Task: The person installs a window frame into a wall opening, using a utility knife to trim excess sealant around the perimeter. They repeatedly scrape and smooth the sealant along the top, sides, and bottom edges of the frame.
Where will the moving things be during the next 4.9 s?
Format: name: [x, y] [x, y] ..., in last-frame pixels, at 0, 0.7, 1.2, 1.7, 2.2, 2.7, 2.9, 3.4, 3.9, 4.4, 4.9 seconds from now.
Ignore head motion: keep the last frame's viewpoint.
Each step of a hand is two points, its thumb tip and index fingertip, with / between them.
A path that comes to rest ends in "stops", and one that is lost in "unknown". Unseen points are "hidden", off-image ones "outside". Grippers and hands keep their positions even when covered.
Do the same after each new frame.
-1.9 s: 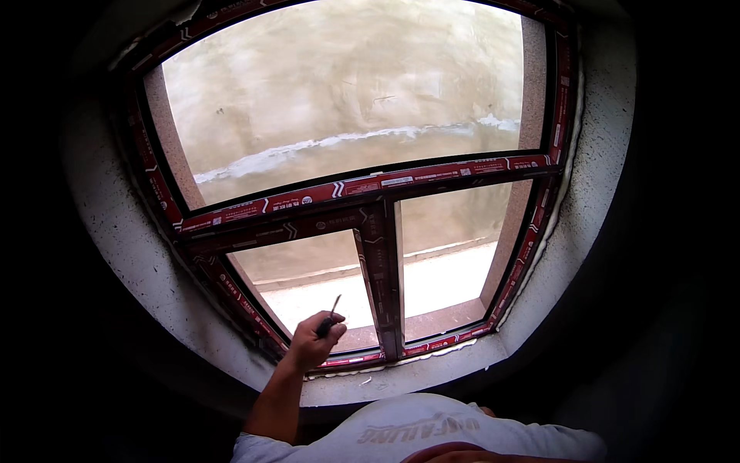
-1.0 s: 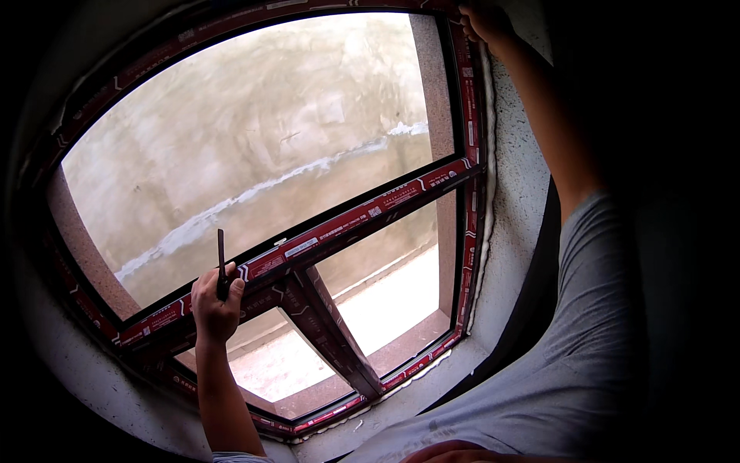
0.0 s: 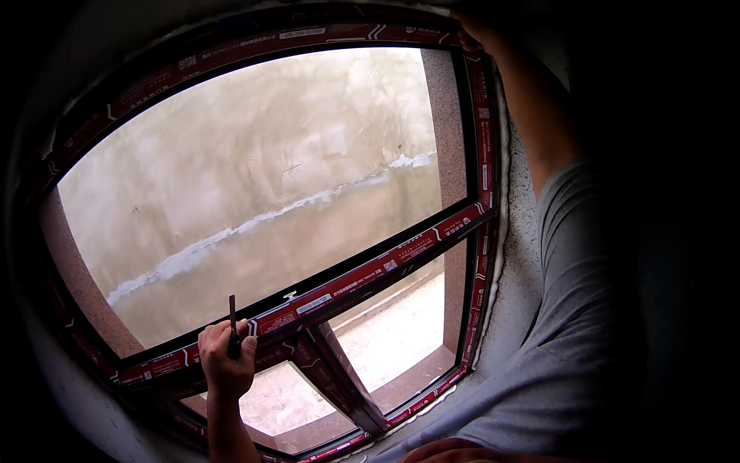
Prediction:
utility knife with dark handle: [234, 333] [229, 334] [233, 328] [234, 326] [217, 402] outside outside outside [261, 265] [258, 269] [254, 268]
small wooden shim: hidden hidden hidden [423, 392] outside outside outside outside hidden hidden hidden
left hand: [252, 341]/[245, 327] [248, 341]/[240, 325] [250, 338]/[241, 318] [253, 332]/[252, 330] [233, 402]/[247, 409] outside outside outside/[303, 456] [72, 327]/[76, 331] [36, 153]/[29, 177] unknown
right hand: [452, 8]/[458, 20] [449, 15]/[450, 27] [479, 8]/[481, 26] [461, 366]/[454, 367] [353, 448]/[364, 444] outside/[366, 461] [329, 462]/[327, 445] outside [275, 281]/[283, 270] [279, 286]/[291, 279] [276, 286]/[288, 280]

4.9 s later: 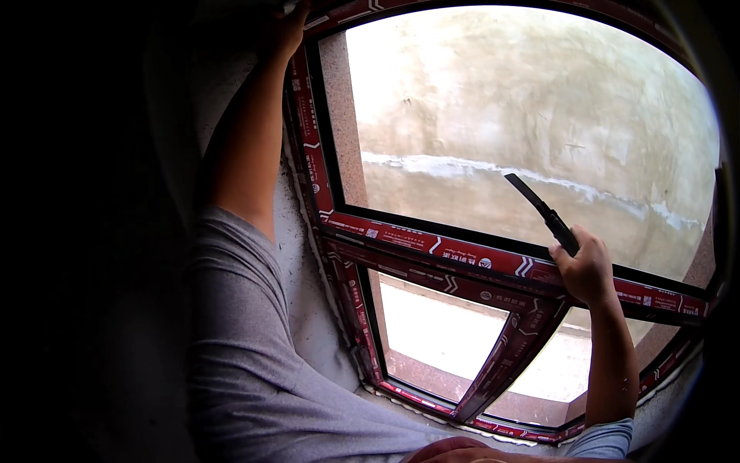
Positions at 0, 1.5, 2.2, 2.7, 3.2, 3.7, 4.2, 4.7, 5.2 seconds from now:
left hand: [307, 3]/[287, 24] outside outside outside/[302, 5] outside outside outside outside [326, 45]/[317, 39]

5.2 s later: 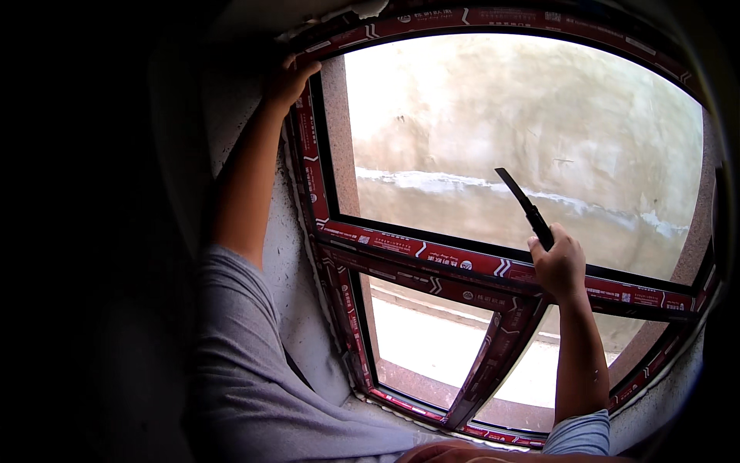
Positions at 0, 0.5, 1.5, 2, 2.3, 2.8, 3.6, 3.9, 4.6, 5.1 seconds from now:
utility knife with dark handle: [532, 214] [561, 195] [380, 25] [382, 25] [452, 17] [573, 31] hidden hidden hidden [661, 66]
left hand: [326, 66]/[318, 60] [411, 235]/[401, 233] [408, 237]/[400, 233] [407, 236]/[400, 232] [403, 235]/[397, 233] [401, 237]/[395, 233] [392, 235]/[386, 231] stops
right hand: [538, 239]/[550, 245] [563, 209]/[564, 225] [407, 28]/[370, 14] [403, 29]/[372, 16] [396, 37]/[370, 21] [580, 48]/[567, 17] unknown

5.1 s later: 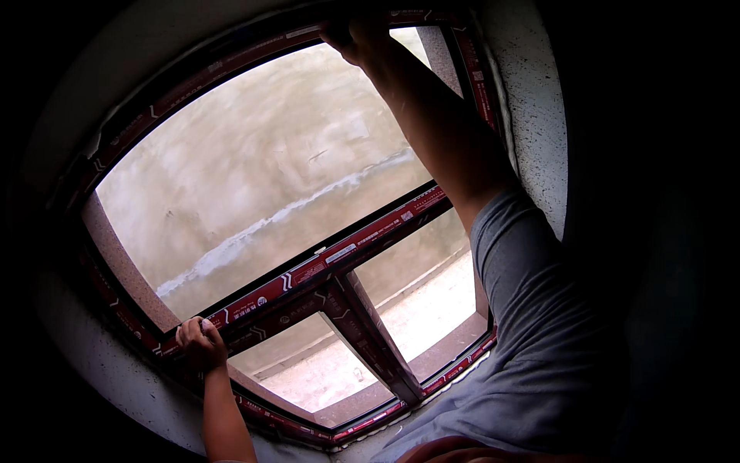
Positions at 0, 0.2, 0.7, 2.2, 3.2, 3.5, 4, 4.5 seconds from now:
utility knife with dark handle: [333, 31] [211, 86] [110, 192] hidden hidden hidden hidden hidden
right hand: outside/[332, 5] [230, 49]/[214, 62] [125, 205]/[132, 199] [86, 135]/[67, 137] [115, 91]/[109, 88] [167, 63]/[141, 64] outside outside

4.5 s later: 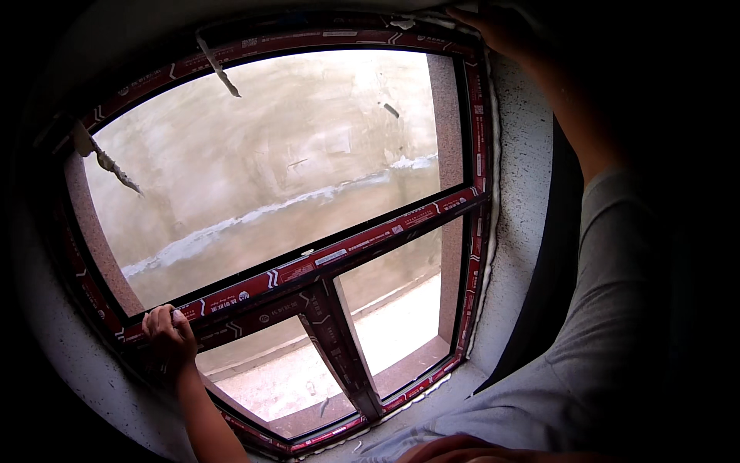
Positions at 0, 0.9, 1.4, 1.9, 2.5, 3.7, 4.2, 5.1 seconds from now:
utility knife with dark handle: hidden hidden [506, 88] [479, 74] [481, 69] [472, 304] [468, 348] hidden
left hand: [174, 315]/[169, 312] [165, 317]/[162, 315] [166, 315]/[162, 314] [164, 314]/[160, 314] [164, 317]/[159, 316] [258, 277]/[244, 272] [260, 276]/[243, 273] [275, 275]/[258, 272]
right hand: [477, 22]/[445, 8] [516, 38]/[506, 26] [513, 93]/[514, 99] [481, 80]/[486, 76] [477, 73]/[480, 72] [470, 312]/[475, 307] [465, 354]/[469, 351] [519, 66]/[517, 58]

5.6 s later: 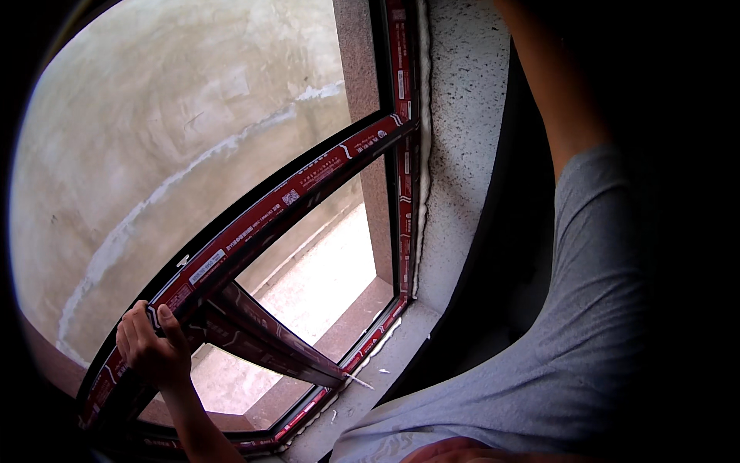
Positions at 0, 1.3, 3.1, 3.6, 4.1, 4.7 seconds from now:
utility knife with dark handle: hidden [449, 150] [435, 326] [408, 311] [409, 291] [394, 265]
left hand: [157, 306]/[142, 306] [157, 304]/[141, 301] [121, 333]/[96, 317] unknown
right hand: outside [461, 169]/[456, 147] [439, 327]/[439, 329] [410, 314]/[405, 312] [411, 290]/[407, 289] [399, 271]/[390, 276]

